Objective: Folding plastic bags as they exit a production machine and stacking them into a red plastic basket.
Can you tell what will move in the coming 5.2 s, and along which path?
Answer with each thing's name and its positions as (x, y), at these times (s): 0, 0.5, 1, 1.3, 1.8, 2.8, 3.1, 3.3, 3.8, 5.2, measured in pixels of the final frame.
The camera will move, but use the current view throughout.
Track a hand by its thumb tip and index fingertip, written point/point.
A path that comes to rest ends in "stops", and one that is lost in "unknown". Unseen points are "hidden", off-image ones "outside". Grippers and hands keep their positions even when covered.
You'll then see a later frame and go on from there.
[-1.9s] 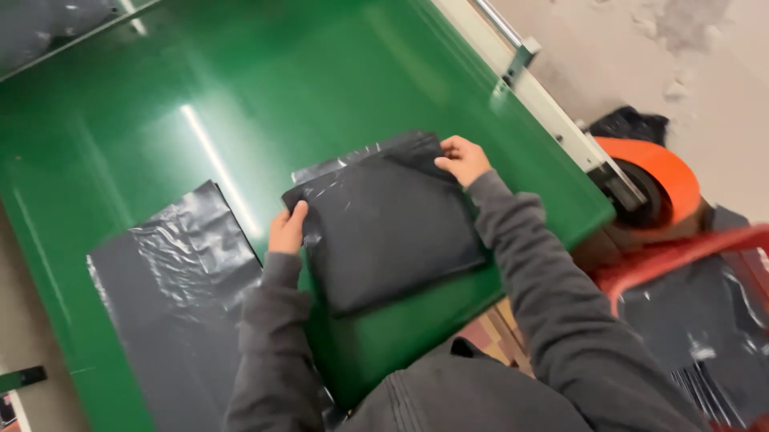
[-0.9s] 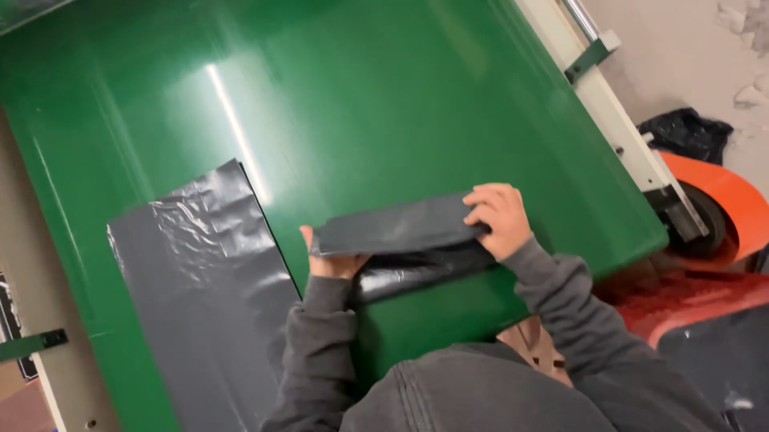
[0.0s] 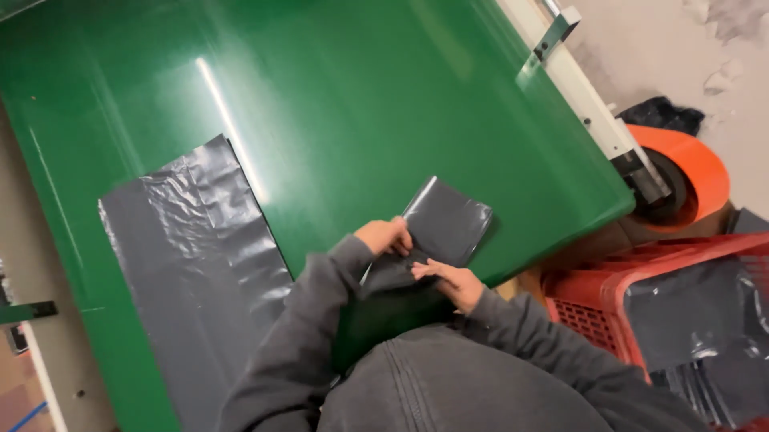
dark gray plastic bag: (435, 233) (440, 212) (463, 206) stops
dark gray plastic bag: (198, 288) (198, 288) (198, 288) (198, 288) (238, 302) (263, 245) (258, 273) (258, 273) (251, 274) (388, 257)
left hand: (400, 221)/(409, 246) (411, 218)/(396, 224) (386, 245)/(374, 232) outside/(215, 422) outside (143, 240)/(126, 242) (124, 282)/(190, 256) (131, 299)/(165, 277) (219, 337)/(215, 341) (344, 265)/(342, 256)
right hand: (430, 282)/(418, 273) (438, 227)/(446, 222) (429, 225)/(422, 195) (349, 371)/(318, 327) outside/(310, 414) (250, 184)/(254, 169) (255, 237)/(241, 239) (293, 261)/(276, 261) (252, 330)/(217, 313) (407, 271)/(424, 243)

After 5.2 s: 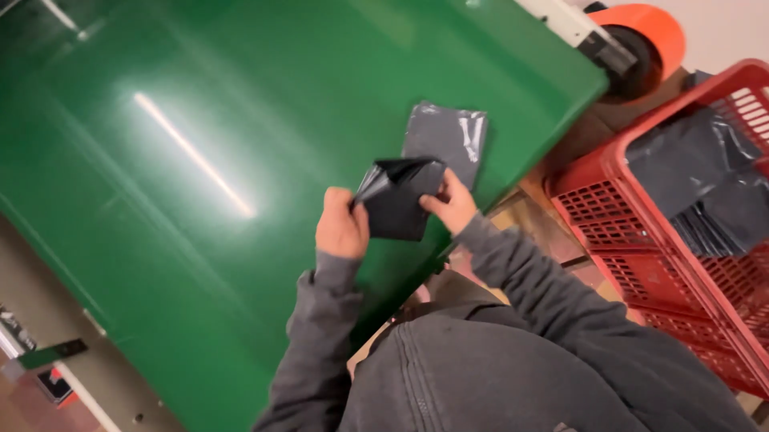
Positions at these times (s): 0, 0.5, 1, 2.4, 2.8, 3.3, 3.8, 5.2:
dark gray plastic bag: (447, 142) (445, 149) (448, 156) (642, 264) (651, 258) (651, 258) (651, 258) hidden
dark gray plastic bag: (396, 198) (445, 151) (449, 154) (647, 260) (652, 256) (652, 256) (652, 256) hidden
left hand: (359, 207)/(354, 199) (418, 145)/(406, 148) (429, 145)/(404, 139) (509, 176)/(505, 161) (521, 177)/(518, 158) (509, 176)/(507, 165) (448, 217)/(442, 211) (389, 336)/(391, 355)
right hand: (418, 203)/(426, 172) (468, 155)/(480, 144) (484, 155)/(501, 134) (658, 277)/(658, 273) (660, 292)/(672, 299) (612, 262)/(623, 229) (638, 267)/(639, 260) (355, 308)/(324, 333)

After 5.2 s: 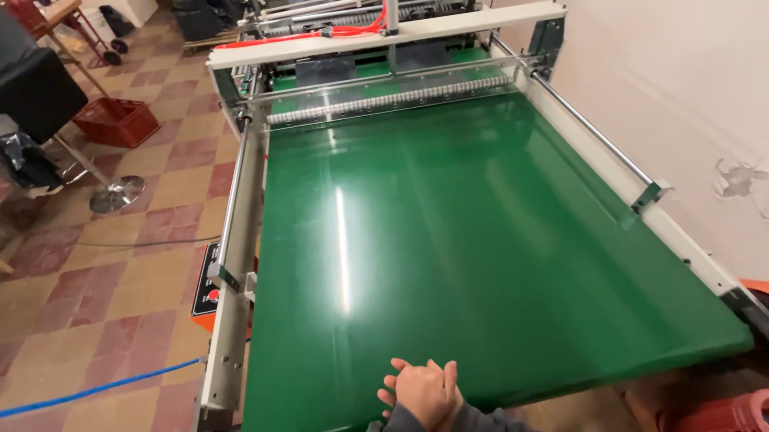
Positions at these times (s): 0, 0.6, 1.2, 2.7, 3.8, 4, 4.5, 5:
dark gray plastic bag: (421, 56) (421, 56) (421, 56) (555, 252) (553, 260) (548, 275) (563, 288) (558, 313)
left hand: (455, 396)/(444, 422) (401, 415)/outside (450, 397)/(443, 397) (485, 238)/(477, 244) (451, 256)/(478, 267) (463, 274)/(462, 275) (528, 338)/(523, 336) (539, 298)/(520, 305)
right hand: (436, 360)/(402, 363) (587, 375)/(565, 382) (590, 384)/(582, 387) (573, 255)/(579, 247) (594, 291)/(589, 281) (600, 313)/(593, 306) (543, 334)/(531, 314) (577, 338)/(571, 334)

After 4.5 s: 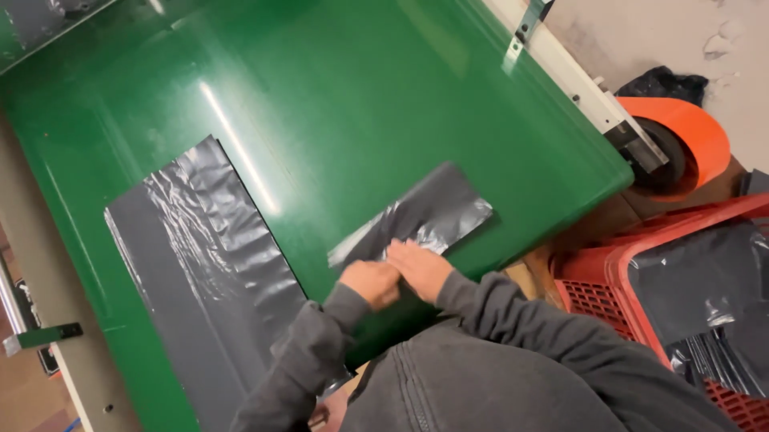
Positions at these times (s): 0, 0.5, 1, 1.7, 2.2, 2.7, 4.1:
dark gray plastic bag: (415, 222) (432, 224) (427, 208) (442, 214) stops
dark gray plastic bag: (207, 288) (207, 288) (207, 288) (207, 288) (220, 321) (216, 261) (219, 277)
left hand: (394, 281)/(391, 277) (403, 224)/(387, 234) (395, 230)/(375, 227) (272, 398)/(240, 386) outside (110, 314)/(159, 298) (158, 297)/(154, 289)
right hand: (409, 272)/(391, 255) (459, 239)/(455, 232) (391, 246)/(383, 215) (357, 375)/(313, 351) (354, 374)/(340, 361) (231, 199)/(231, 189) (282, 258)/(265, 256)

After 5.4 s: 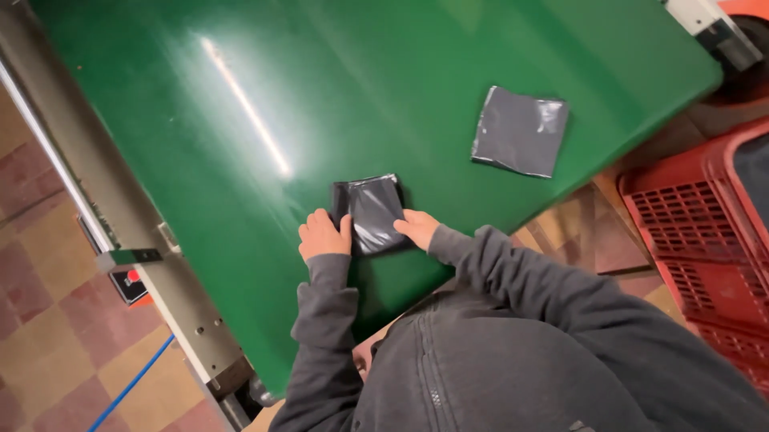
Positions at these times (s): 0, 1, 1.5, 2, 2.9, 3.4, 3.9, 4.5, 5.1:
dark gray plastic bag: (520, 132) (529, 116) (538, 109) (561, 128) outside (715, 248) (746, 251) hidden hidden
dark gray plastic bag: (370, 215) (528, 118) (538, 109) (562, 126) outside (719, 246) (747, 249) hidden hidden
left hand: (352, 217)/(329, 223) (513, 105)/(486, 100) (518, 122)/(493, 92) (538, 126)/(534, 111) (576, 185)/(581, 178) (565, 187)/(569, 177) (569, 202)/(566, 190) (523, 279)/(511, 267) (349, 329)/(356, 343)
right hand: (392, 227)/(391, 223) (549, 139)/(568, 121) (534, 138)/(535, 102) (557, 127)/(584, 69) outside (739, 271)/(736, 270) outside (477, 269)/(447, 281) (364, 312)/(341, 348)

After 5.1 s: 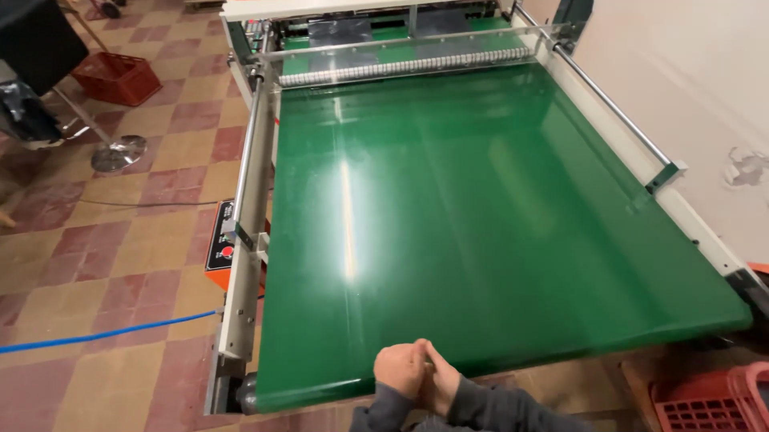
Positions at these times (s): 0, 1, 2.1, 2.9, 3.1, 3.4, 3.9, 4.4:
dark gray plastic bag: (440, 24) (440, 24) (580, 257) (514, 247) (512, 248) (523, 246) (532, 246) (535, 263)
left hand: (419, 342)/(413, 363) (472, 360)/(463, 329) (601, 336)/(617, 330) (467, 216)/(455, 223) (456, 267)/(444, 268) (467, 273)/(458, 266) (552, 261)/(539, 235) (474, 225)/(500, 239)
right hand: (430, 342)/(392, 366) (590, 347)/(578, 350) (631, 396)/(652, 374) (580, 263)/(574, 264) (575, 289)/(579, 288) (587, 286)/(591, 286) (553, 221)/(560, 201) (567, 231)/(568, 224)

